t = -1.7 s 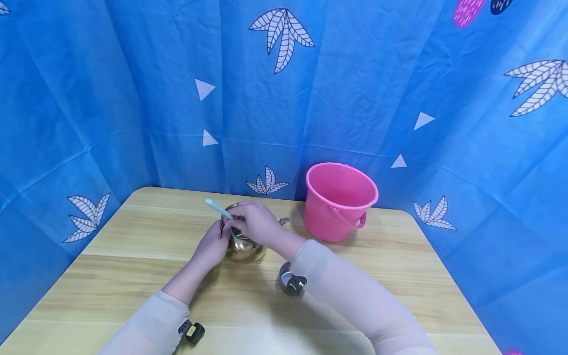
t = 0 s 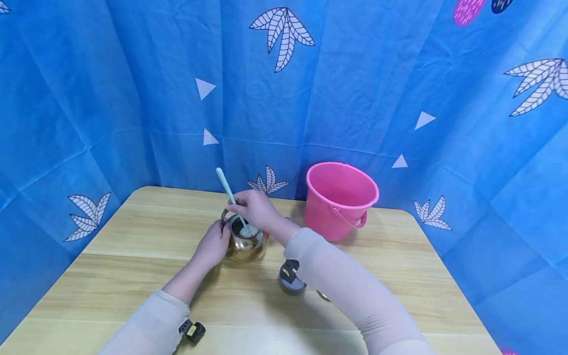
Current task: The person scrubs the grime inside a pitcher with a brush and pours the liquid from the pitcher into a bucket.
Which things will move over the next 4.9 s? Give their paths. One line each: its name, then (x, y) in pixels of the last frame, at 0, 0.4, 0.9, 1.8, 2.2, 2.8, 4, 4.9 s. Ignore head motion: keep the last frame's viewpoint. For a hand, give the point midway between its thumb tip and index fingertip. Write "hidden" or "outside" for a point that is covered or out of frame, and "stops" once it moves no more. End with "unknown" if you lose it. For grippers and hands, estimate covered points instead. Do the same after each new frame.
light blue long-handled sponge brush: (233, 202) (237, 202) (243, 199) (253, 199) (255, 200) (258, 201) (260, 203) (262, 205)
right hand: (224, 210) (226, 207) (231, 203) (241, 200) (244, 201) (246, 201) (251, 201) (252, 204)

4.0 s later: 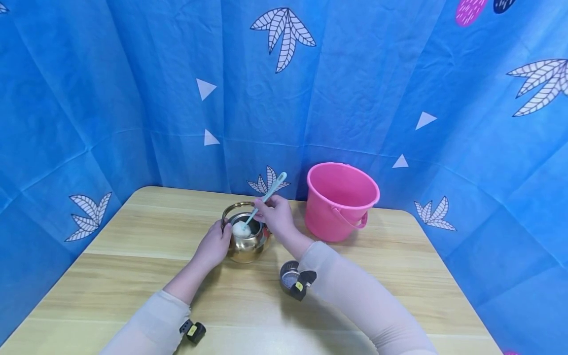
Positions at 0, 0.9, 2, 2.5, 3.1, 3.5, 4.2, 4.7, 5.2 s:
light blue long-handled sponge brush: (261, 203) (262, 205) (259, 207) (253, 210) (245, 215) (239, 218) (229, 231) (224, 235) (221, 234)
right hand: (251, 201) (252, 204) (247, 207) (241, 212) (233, 219) (230, 220) (222, 231) (218, 236) (215, 235)

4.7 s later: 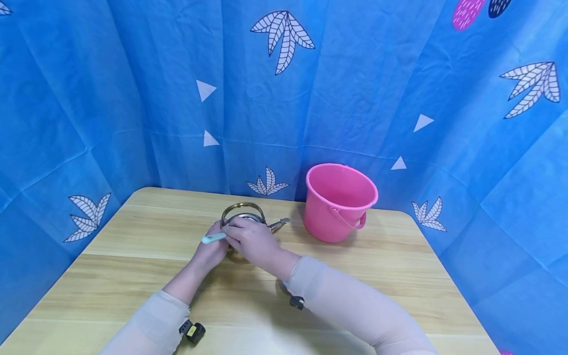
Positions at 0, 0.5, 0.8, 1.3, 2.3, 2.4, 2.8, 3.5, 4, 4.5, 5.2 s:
light blue long-handled sponge brush: (225, 235) (222, 234) (222, 228) (224, 218) (231, 207) (233, 206) (239, 202) (247, 200) (254, 201) (257, 202) (259, 203)
right hand: (219, 235) (216, 235) (215, 230) (217, 220) (220, 213) (221, 212) (226, 205) (235, 202) (242, 202) (246, 202) (249, 201)

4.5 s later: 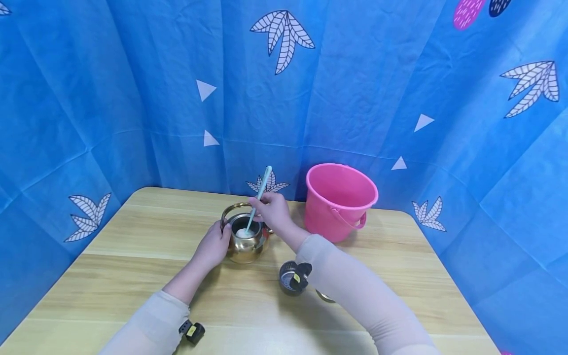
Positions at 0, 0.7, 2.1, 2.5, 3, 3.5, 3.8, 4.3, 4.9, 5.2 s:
light blue long-handled sponge brush: (257, 202) (259, 203) (262, 208) (263, 209) (262, 213) (260, 215) (258, 217) (254, 220) (250, 224) (246, 228)
right hand: (246, 202) (249, 201) (253, 206) (252, 207) (250, 211) (247, 213) (245, 217) (241, 221) (237, 228) (234, 231)

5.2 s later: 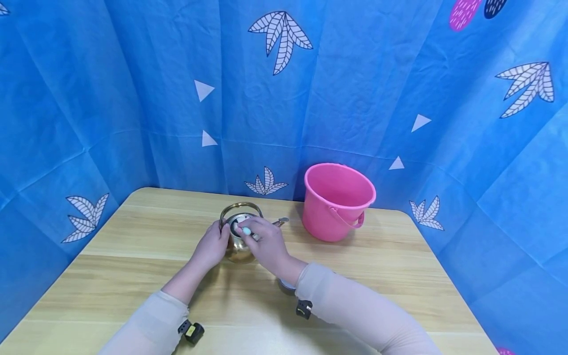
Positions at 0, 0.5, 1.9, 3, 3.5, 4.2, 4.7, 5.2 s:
light blue long-handled sponge brush: (245, 228) (239, 232) (225, 233) (229, 212) (233, 204) (238, 200) (241, 198) (245, 196)
right hand: (233, 231) (230, 234) (218, 235) (218, 218) (222, 208) (225, 203) (228, 198) (233, 196)

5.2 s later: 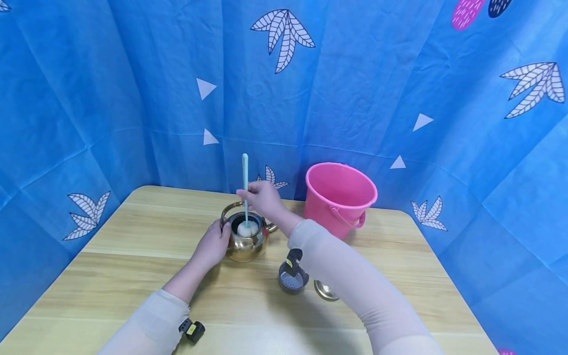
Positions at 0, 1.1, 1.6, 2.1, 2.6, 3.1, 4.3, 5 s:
light blue long-handled sponge brush: (246, 195) (257, 197) (259, 198) (260, 200) (261, 202) (264, 202) (266, 201) (270, 200)
right hand: (234, 195) (245, 194) (249, 194) (251, 195) (252, 197) (254, 198) (257, 194) (263, 191)

